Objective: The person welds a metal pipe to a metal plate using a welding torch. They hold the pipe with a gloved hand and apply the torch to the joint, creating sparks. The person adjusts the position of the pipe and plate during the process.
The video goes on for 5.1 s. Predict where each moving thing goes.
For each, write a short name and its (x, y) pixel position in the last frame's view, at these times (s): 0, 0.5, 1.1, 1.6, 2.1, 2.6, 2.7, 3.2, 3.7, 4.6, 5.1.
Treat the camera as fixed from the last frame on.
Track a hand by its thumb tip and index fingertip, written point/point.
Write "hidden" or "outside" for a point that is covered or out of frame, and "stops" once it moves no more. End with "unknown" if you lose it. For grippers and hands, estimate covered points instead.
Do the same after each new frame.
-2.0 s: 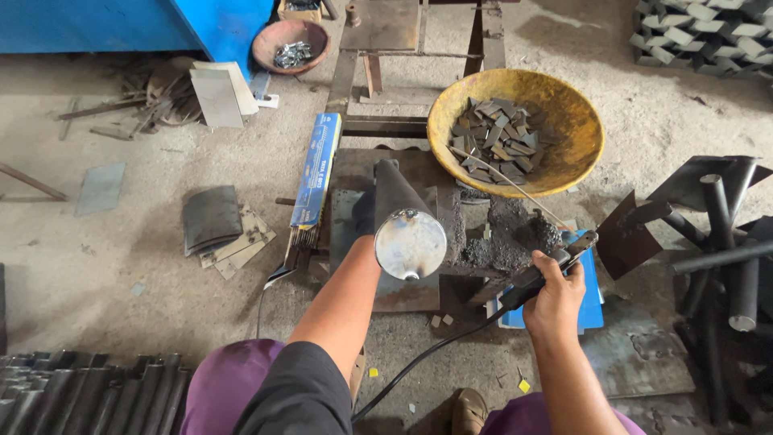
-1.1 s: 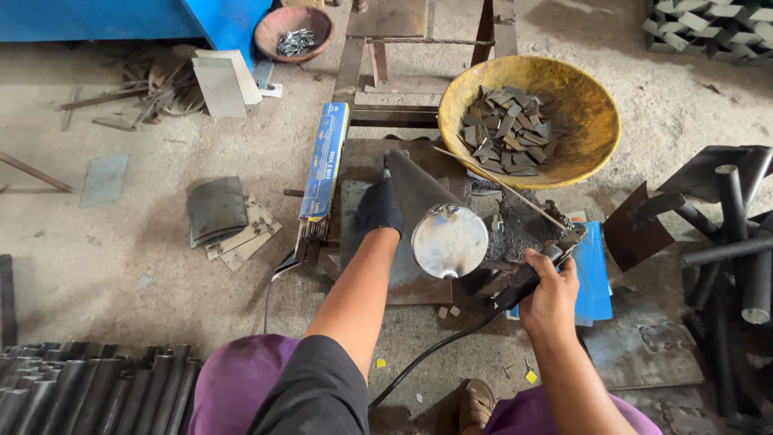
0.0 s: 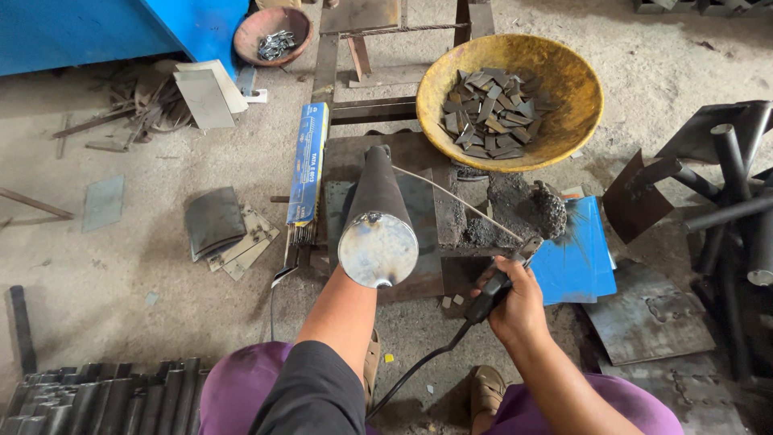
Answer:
black welding electrode holder with rod: (501, 280) (499, 283) (492, 288) (491, 289) (511, 278) (517, 276) (516, 276) (535, 255) (510, 258) (554, 248) (618, 249)
steel pipe with capped end: (378, 205) (378, 205) (378, 205) (378, 205) (378, 205) (378, 205) (378, 205) (378, 205) (370, 229) (381, 191) (333, 194)
right hand: (502, 259)/(501, 261) (498, 262)/(499, 264) (498, 263)/(494, 269) (496, 262)/(491, 267) (517, 254)/(510, 261) (525, 254)/(521, 256) (525, 254)/(520, 255) (509, 252)/(532, 235) (477, 266)/(521, 229) (539, 229)/(557, 229) (626, 229)/(635, 219)

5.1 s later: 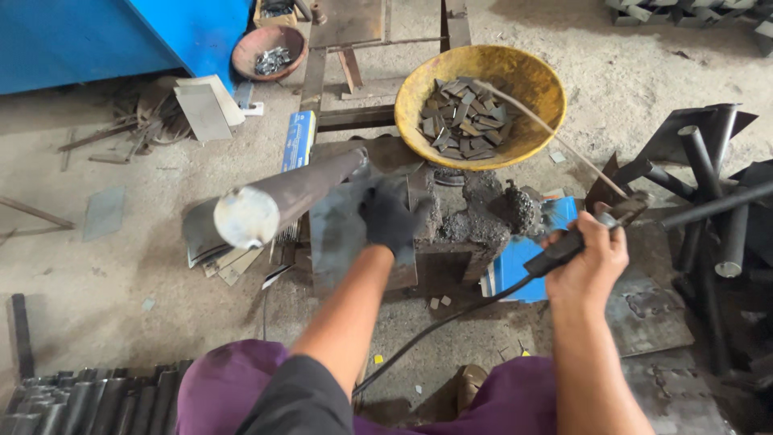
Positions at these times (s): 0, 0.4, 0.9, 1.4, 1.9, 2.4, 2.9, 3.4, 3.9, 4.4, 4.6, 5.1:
black welding electrode holder with rod: (582, 238) (627, 243) (639, 246) (625, 246) (610, 234) (560, 243) (514, 249) (510, 253) (515, 251) (522, 251) (520, 254) (513, 256)
small flat metal tab: hidden hidden hidden hidden hidden hidden (362, 272) (364, 195) (365, 187) (365, 181) stops
left hand: (427, 200)/(398, 189) (450, 172)/(443, 169) (471, 133)/(454, 106) (466, 128)/(465, 124) (458, 177)/(461, 181) (383, 272)/(381, 248) (362, 268)/(364, 263) (372, 198)/(369, 197) (383, 187)/(378, 186) (374, 188)/(371, 189) stops
right hand: (587, 218)/(596, 210) (640, 226)/(646, 216) (659, 231)/(660, 221) (645, 228)/(639, 226) (629, 215)/(623, 212) (569, 223)/(565, 223) (521, 226)/(521, 226) (516, 228)/(515, 225) (521, 228)/(519, 227) (528, 229)/(526, 227) (525, 230)/(524, 227) (518, 230)/(515, 235)

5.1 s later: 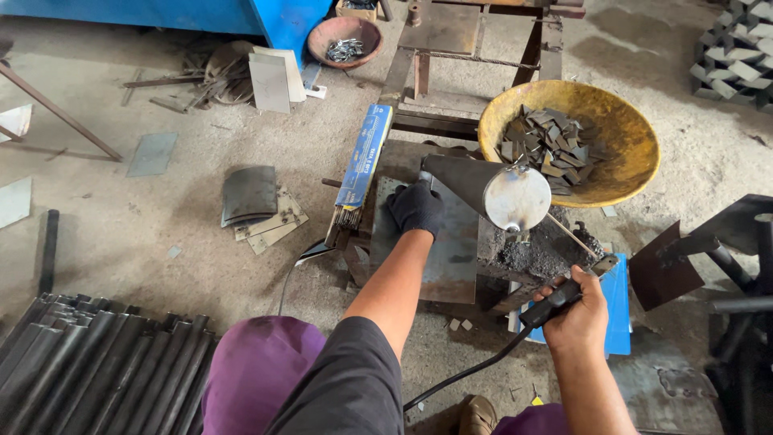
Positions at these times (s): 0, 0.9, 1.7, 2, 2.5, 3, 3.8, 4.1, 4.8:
black welding electrode holder with rod: (566, 292) (539, 288) (536, 290) (529, 290) (527, 297) (518, 298) (515, 301) (517, 296) (544, 295)
left hand: (432, 193)/(426, 191) (432, 195)/(428, 196) (446, 206)/(442, 210) stops
right hand: (578, 269)/(573, 273) (548, 266)/(547, 266) (537, 266)/(542, 272) (529, 271)/(538, 271) (538, 273)/(535, 278) (528, 277)/(523, 278) (528, 275)/(520, 281) (533, 274)/(524, 280) (556, 272)/(551, 276)

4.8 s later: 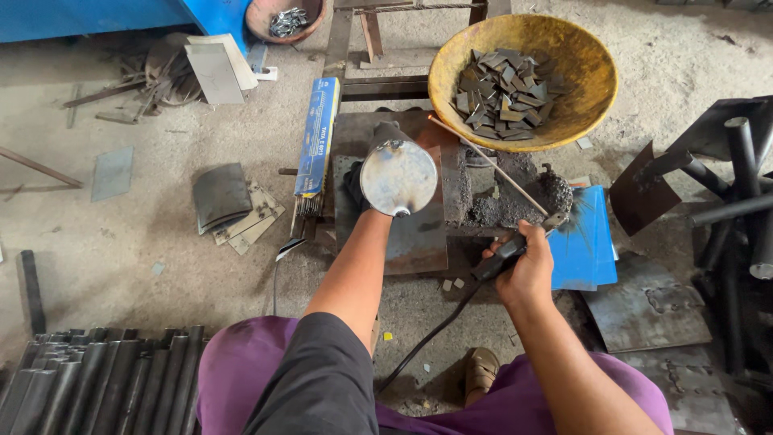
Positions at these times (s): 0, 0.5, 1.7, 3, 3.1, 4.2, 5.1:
black welding electrode holder with rod: (517, 248) (517, 247) (495, 256) (499, 256) (499, 256) (492, 256) (528, 239)
left hand: (410, 173)/(408, 175) (381, 170)/(379, 164) (374, 171)/(378, 173) (385, 172)/(380, 173) (388, 171)/(382, 171) (389, 171)/(382, 172) (399, 175)/(373, 128)
right hand: (526, 223)/(521, 228) (525, 223)/(525, 224) (504, 228)/(502, 234) (513, 227)/(502, 239) (511, 226)/(500, 239) (502, 228)/(497, 237) (505, 219)/(532, 209)

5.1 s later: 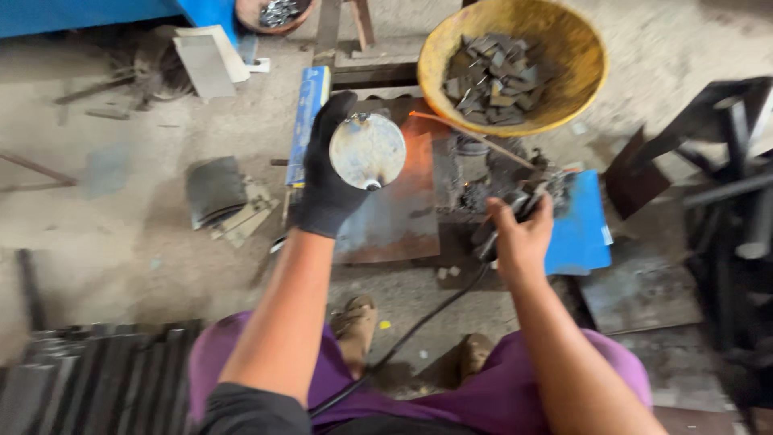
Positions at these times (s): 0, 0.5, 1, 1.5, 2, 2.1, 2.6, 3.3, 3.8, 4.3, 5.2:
black welding electrode holder with rod: (515, 217) (497, 202) (469, 203) (460, 202) (463, 205) stops
steel pipe with capped end: (370, 140) (341, 136) (290, 149) (276, 161) stops
left hand: (387, 154)/(360, 106) (373, 154)/(360, 109) (349, 148)/(333, 124) (342, 157)/(328, 131) (340, 157)/(324, 131) (341, 158)/(319, 128) (340, 158)/(323, 131) (339, 157)/(324, 130) (341, 157)/(327, 129) (341, 156)/(327, 130) (342, 155)/(333, 131)
right hand: (492, 198)/(518, 187) (460, 211)/(494, 187) (434, 222)/(478, 185) (429, 226)/(466, 187) (429, 225)/(465, 188) (430, 226)/(468, 188) (430, 227)/(466, 191) (429, 227)/(464, 195) (429, 228)/(455, 200) (428, 231)/(452, 205) (431, 232)/(453, 209)

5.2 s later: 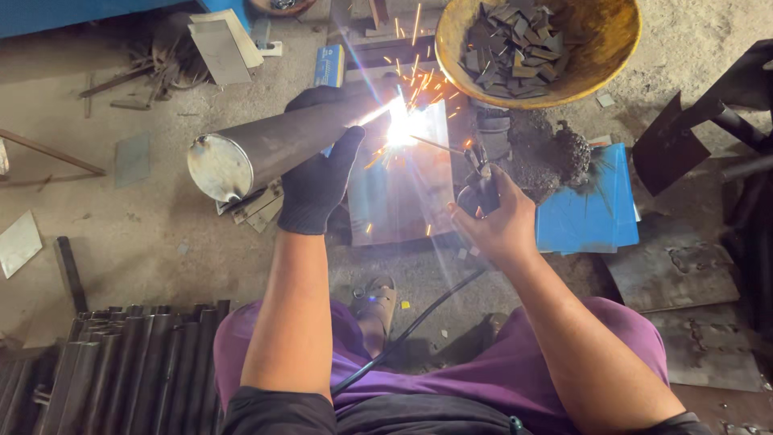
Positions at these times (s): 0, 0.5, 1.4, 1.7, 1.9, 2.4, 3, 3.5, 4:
black welding electrode holder with rod: (483, 184) (483, 186) (492, 183) (490, 184) (488, 185) (492, 183) (518, 200) (383, 230) (367, 215)
steel pipe with capped end: (296, 135) (294, 136) (298, 136) (296, 136) (294, 137) (298, 135) (436, 87) stops
left hand: (361, 133)/(350, 109) (360, 132)/(347, 106) (364, 130)/(335, 104) (361, 136)/(350, 110) (361, 137)/(348, 110) (365, 135)/(338, 111) (345, 175)/(343, 179) (360, 207)/(357, 220) (356, 219)/(354, 227)
right hand: (452, 207)/(475, 183) (452, 207)/(477, 179) (457, 204)/(497, 167) (457, 205)/(484, 176) (455, 206)/(487, 173) (459, 201)/(485, 166) (500, 199)/(511, 182) (370, 245)/(384, 205) (356, 230)/(368, 193)

